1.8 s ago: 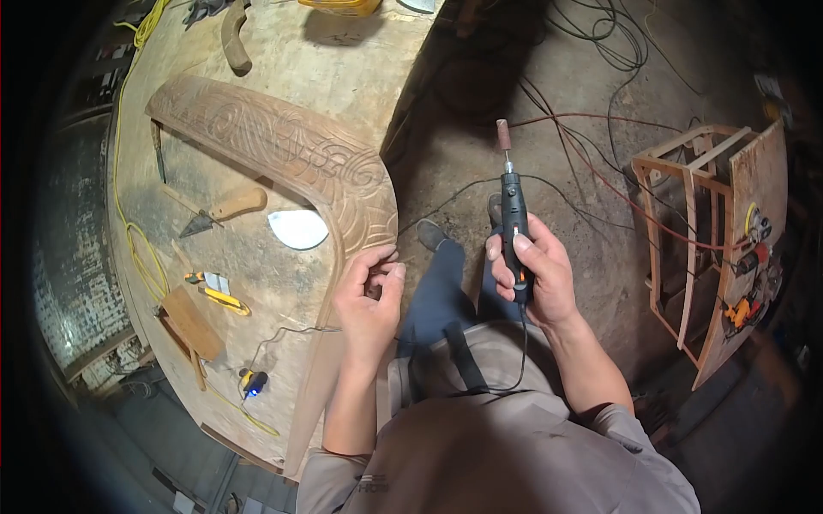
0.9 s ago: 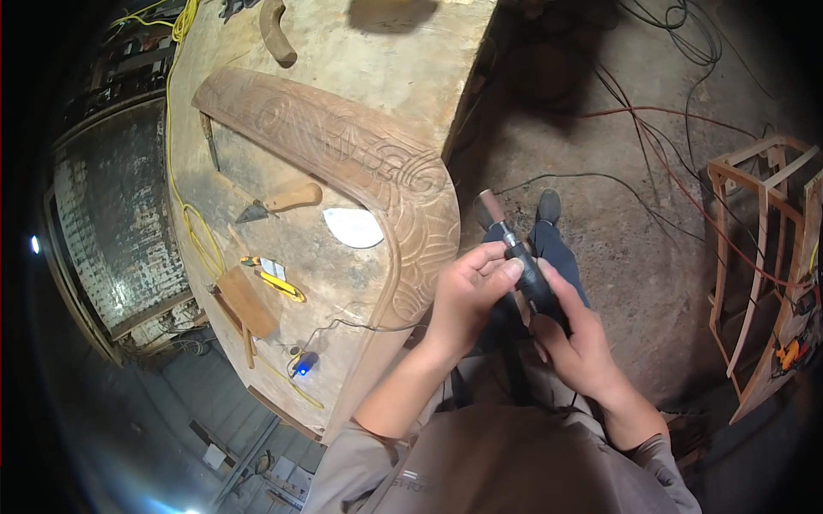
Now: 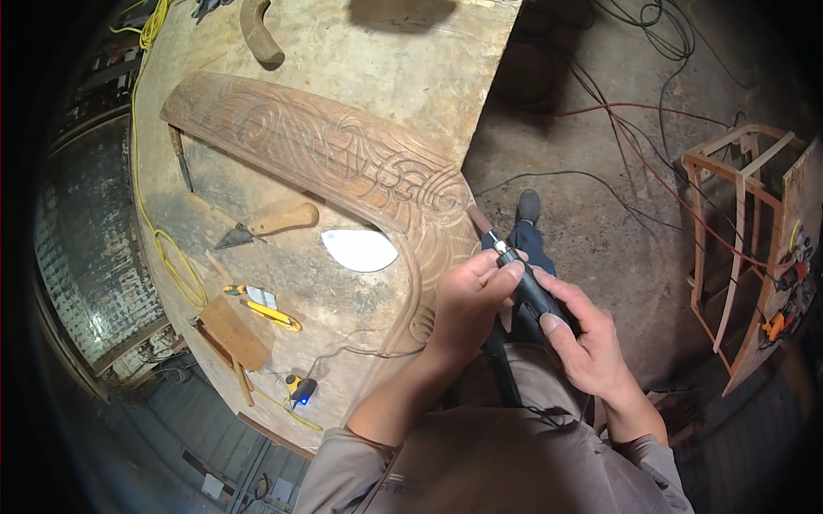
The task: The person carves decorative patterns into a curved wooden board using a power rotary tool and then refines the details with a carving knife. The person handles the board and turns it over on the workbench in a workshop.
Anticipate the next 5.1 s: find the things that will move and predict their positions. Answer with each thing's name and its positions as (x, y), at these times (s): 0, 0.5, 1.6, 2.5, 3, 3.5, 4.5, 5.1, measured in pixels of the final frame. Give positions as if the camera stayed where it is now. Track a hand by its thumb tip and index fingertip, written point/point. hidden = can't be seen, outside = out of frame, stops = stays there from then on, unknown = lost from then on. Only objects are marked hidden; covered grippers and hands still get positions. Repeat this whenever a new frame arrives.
black rotary tool with sanding bit: (532, 293) (537, 290) (583, 319) (561, 95) (512, 84) (495, 84) (492, 81) (488, 76)
curved carved wooden board: (431, 212) (431, 212) (431, 212) (430, 224) stops
left hand: (516, 265)/(524, 258) (516, 264)/(525, 257) (551, 264)/(578, 272) (440, 307)/(428, 308) (386, 321)/(391, 300) (394, 315)/(393, 291) (402, 313)/(397, 289) (402, 308)/(397, 288)
right hand: (547, 319)/(541, 271) (551, 318)/(544, 270) (556, 349)/(588, 306) (526, 83)/(525, 94) (485, 67)/(485, 85) (463, 78)/(470, 93) (459, 75)/(467, 90) (460, 65)/(463, 80)

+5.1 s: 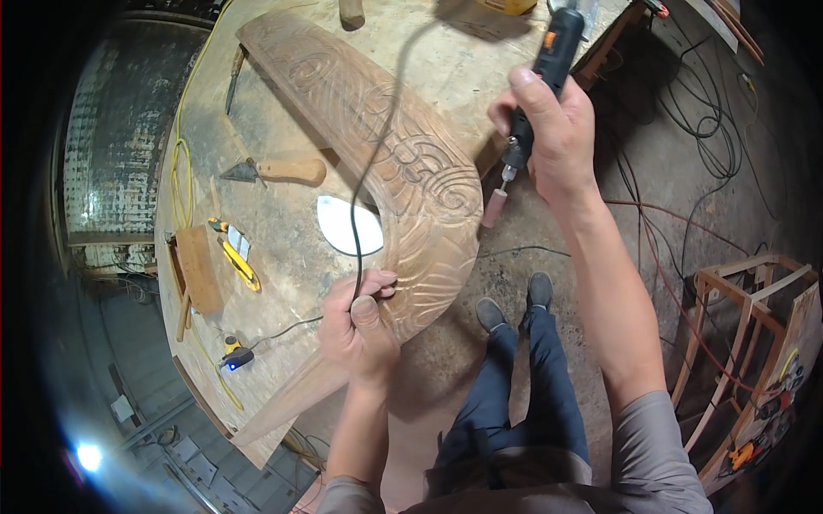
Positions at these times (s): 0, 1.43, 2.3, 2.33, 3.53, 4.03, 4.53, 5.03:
black rotary tool with sanding bit: (540, 87) (416, 84) (408, 100) (408, 100) (432, 76) (429, 80) stops
left hand: (364, 297)/(368, 278) (356, 261)/(368, 258) (346, 260)/(365, 259) (346, 261)/(365, 259) (339, 267)/(360, 265) (334, 270)/(356, 269) unknown
right hand: (517, 65)/(515, 87) (392, 57)/(381, 76) (373, 72)/(386, 97) (375, 70)/(386, 95) (412, 27)/(407, 62) (405, 57)/(408, 78) (401, 65)/(408, 88) (401, 68)/(409, 88)

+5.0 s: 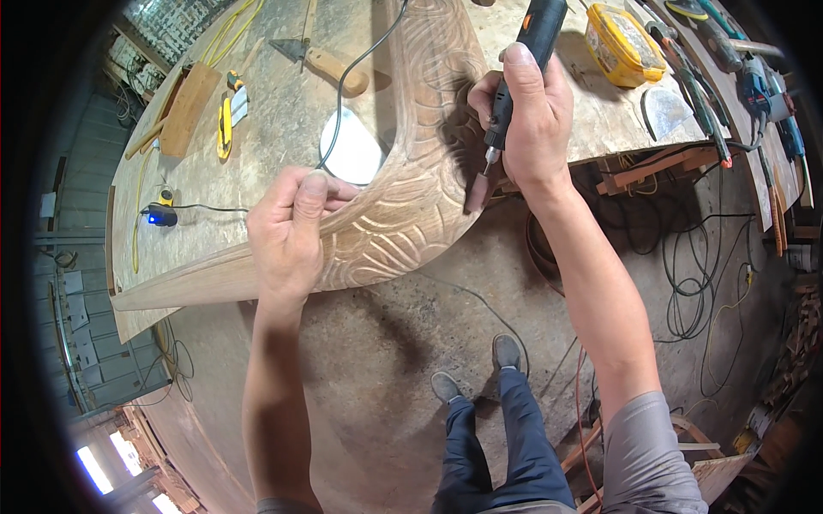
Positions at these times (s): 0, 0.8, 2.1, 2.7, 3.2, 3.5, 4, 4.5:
black rotary tool with sanding bit: (521, 72) (526, 73) (528, 382) (421, 426) (354, 403) (363, 394) (443, 377) (532, 422)
curved carved wooden board: (422, 200) (430, 197) (451, 185) stops
left hand: (317, 172)/(335, 188) (310, 173)/(329, 191) (320, 334)/(295, 300) (389, 437)/(405, 390) (323, 401)/(332, 381) (336, 402)/(356, 376) (379, 413)/(437, 377) (466, 186)/(437, 103)
right hand: (517, 43)/(503, 66) (524, 47)/(507, 67) (515, 406)/(533, 360) (442, 446)/(440, 400) (390, 445)/(402, 393) (404, 442)/(415, 394) (426, 404)/(449, 375) (527, 436)/(521, 406)

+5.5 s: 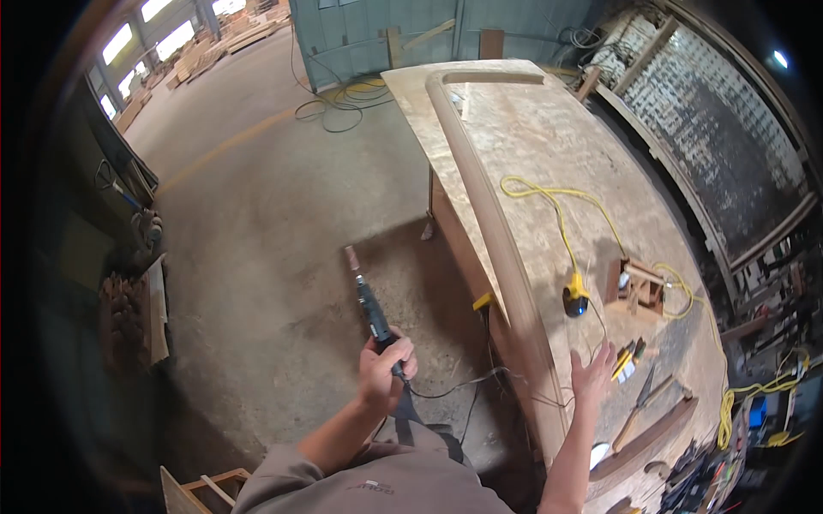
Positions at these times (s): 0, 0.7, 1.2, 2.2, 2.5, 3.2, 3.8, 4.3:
black rotary tool with sanding bit: (375, 319) (351, 190) (364, 113) (378, 93) (360, 75) (344, 78) (402, 95) (509, 121)
curved carved wooden board: (502, 251) (502, 251) (502, 251) (472, 158) (470, 145) (463, 121) (430, 95) (430, 95)
yellow extension cord socket with black power adapter: (575, 297) (578, 292) (542, 173) (534, 150) stops
left hand: (406, 342)/(402, 338) (369, 200)/(365, 201) (377, 121)/(374, 123) (384, 99)/(382, 101) (366, 83)/(364, 87) (349, 82)/(347, 94) (401, 95)/(401, 102) (397, 33)/(407, 29)
right hand: (575, 355)/(606, 339) (582, 298)/(598, 295) (546, 180)/(560, 179) (443, 128)/(465, 113) (444, 124)/(464, 108) (451, 135)/(469, 122) (421, 109)/(432, 107) (497, 125)/(504, 130)

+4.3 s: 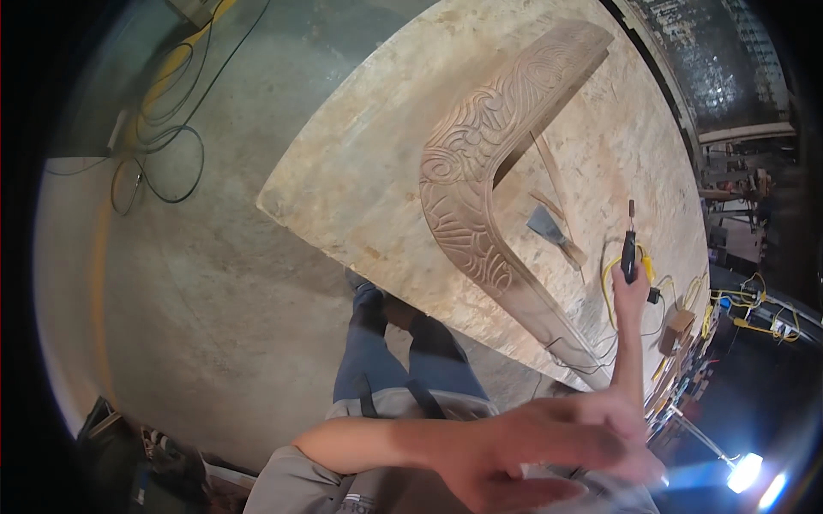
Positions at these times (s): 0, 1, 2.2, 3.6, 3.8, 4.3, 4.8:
thin carving knife with long wooden handle: hidden hidden (669, 354) (634, 436) (635, 436) (640, 404) (600, 377)
left hand: (582, 476)/(624, 450) (476, 373)/(478, 366) (518, 361)/(518, 353) (600, 438)/(606, 437) (591, 441)/(596, 441) (584, 429)/(586, 429) (538, 409)/(545, 406)
right hand: (613, 266)/(620, 270) (611, 313)/(625, 307) (649, 384)/(647, 384) (611, 437)/(611, 433) (613, 440)/(611, 435) (629, 396)/(624, 395) (572, 355)/(562, 352)

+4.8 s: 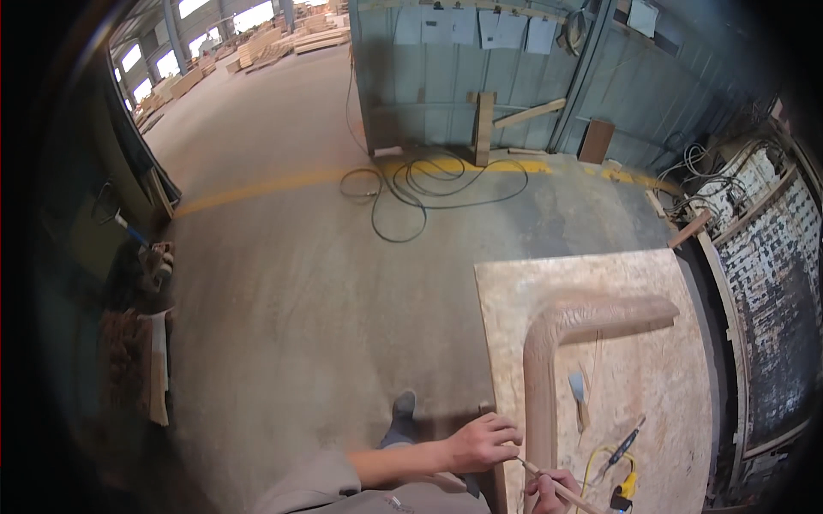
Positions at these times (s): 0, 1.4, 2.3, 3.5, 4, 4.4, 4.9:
thin carving knife with long wooden handle: (559, 488) (589, 392) (595, 365) (596, 359) (598, 358) (599, 363) (604, 355)
left hand: (509, 457)/(517, 450) (545, 361)/(553, 342) (546, 374)/(557, 350) stops
right hand: (545, 475)/(537, 475) (575, 378)/(584, 372) (582, 368)/(580, 347) (579, 362)/(579, 341) (578, 360)/(579, 342) (578, 365)/(578, 344) (584, 361)/(579, 341)

